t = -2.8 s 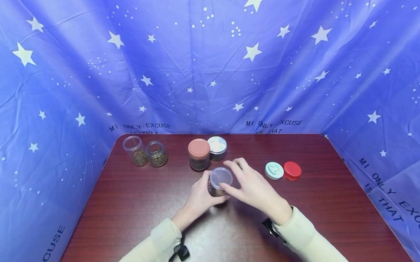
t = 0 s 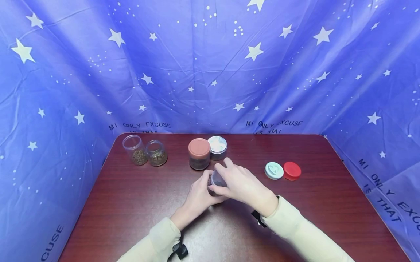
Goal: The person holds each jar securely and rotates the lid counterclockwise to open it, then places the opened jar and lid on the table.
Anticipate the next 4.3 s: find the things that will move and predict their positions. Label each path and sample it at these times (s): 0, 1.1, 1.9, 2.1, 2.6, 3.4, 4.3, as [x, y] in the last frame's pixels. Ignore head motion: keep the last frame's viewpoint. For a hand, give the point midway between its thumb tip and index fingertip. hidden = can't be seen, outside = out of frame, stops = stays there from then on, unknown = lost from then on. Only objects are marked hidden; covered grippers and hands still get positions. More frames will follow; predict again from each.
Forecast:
right hand: [220, 180] [220, 190] [219, 180] [219, 182] [221, 190] [220, 181] [222, 189]

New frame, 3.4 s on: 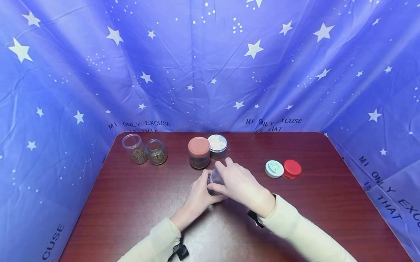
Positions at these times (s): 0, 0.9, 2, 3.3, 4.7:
right hand: [220, 179] [222, 187] [221, 179] [218, 181] [224, 189]

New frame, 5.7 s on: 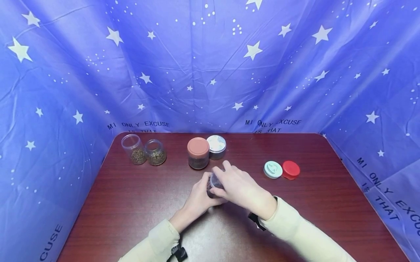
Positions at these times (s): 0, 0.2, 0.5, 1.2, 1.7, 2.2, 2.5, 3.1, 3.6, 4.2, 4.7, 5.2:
clear plastic lid: [217, 180] [218, 182] [218, 182] [218, 181] [218, 182] [219, 184] [219, 183] [222, 181] [246, 176] [280, 177] [288, 180] [287, 184]
right hand: [220, 183] [220, 187] [222, 191] [215, 180] [220, 185] [223, 191] [222, 191] [228, 189] [246, 182] [282, 178] [291, 182] [291, 190]

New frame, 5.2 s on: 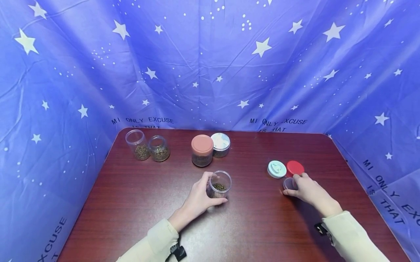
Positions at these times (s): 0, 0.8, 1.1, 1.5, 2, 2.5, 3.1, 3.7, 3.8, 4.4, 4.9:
clear plastic jar of dried herbs: [219, 185] [219, 186] [218, 186] [217, 185] [207, 179] [172, 166] [141, 159] [141, 157] [141, 157] stops
left hand: [227, 189] [227, 189] [226, 189] [225, 189] [215, 181] [180, 166] [147, 161] [147, 159] [147, 159] [154, 153] [197, 167]
right hand: [295, 191] [293, 189] [293, 188] [293, 188] [288, 184] [272, 178] [267, 181] [267, 184] [267, 184] [266, 184] [261, 183]

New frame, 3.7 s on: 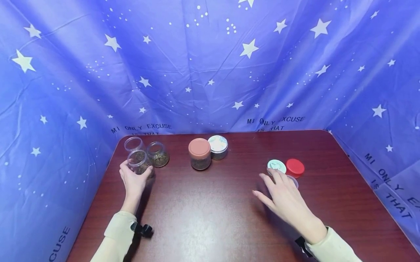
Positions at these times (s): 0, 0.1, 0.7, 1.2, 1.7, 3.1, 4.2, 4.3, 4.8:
jar with silver lid: [219, 147] [219, 147] [219, 147] [219, 147] [219, 147] [218, 147] [221, 152] [223, 153] [226, 165]
left hand: [145, 165] [145, 165] [150, 158] [193, 170] [209, 181] [209, 183] [208, 184] stops
right hand: [263, 183] [263, 183] [262, 183] [258, 183] [248, 181] [221, 146] [223, 149] [225, 151] [231, 161]

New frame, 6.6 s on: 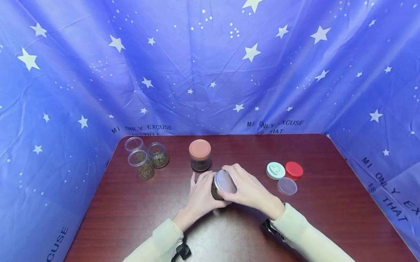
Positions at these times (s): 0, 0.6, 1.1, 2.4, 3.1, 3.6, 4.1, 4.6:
right hand: [226, 182] [225, 177] [221, 179] [219, 184] [219, 186] [215, 182] [218, 182] [221, 188]

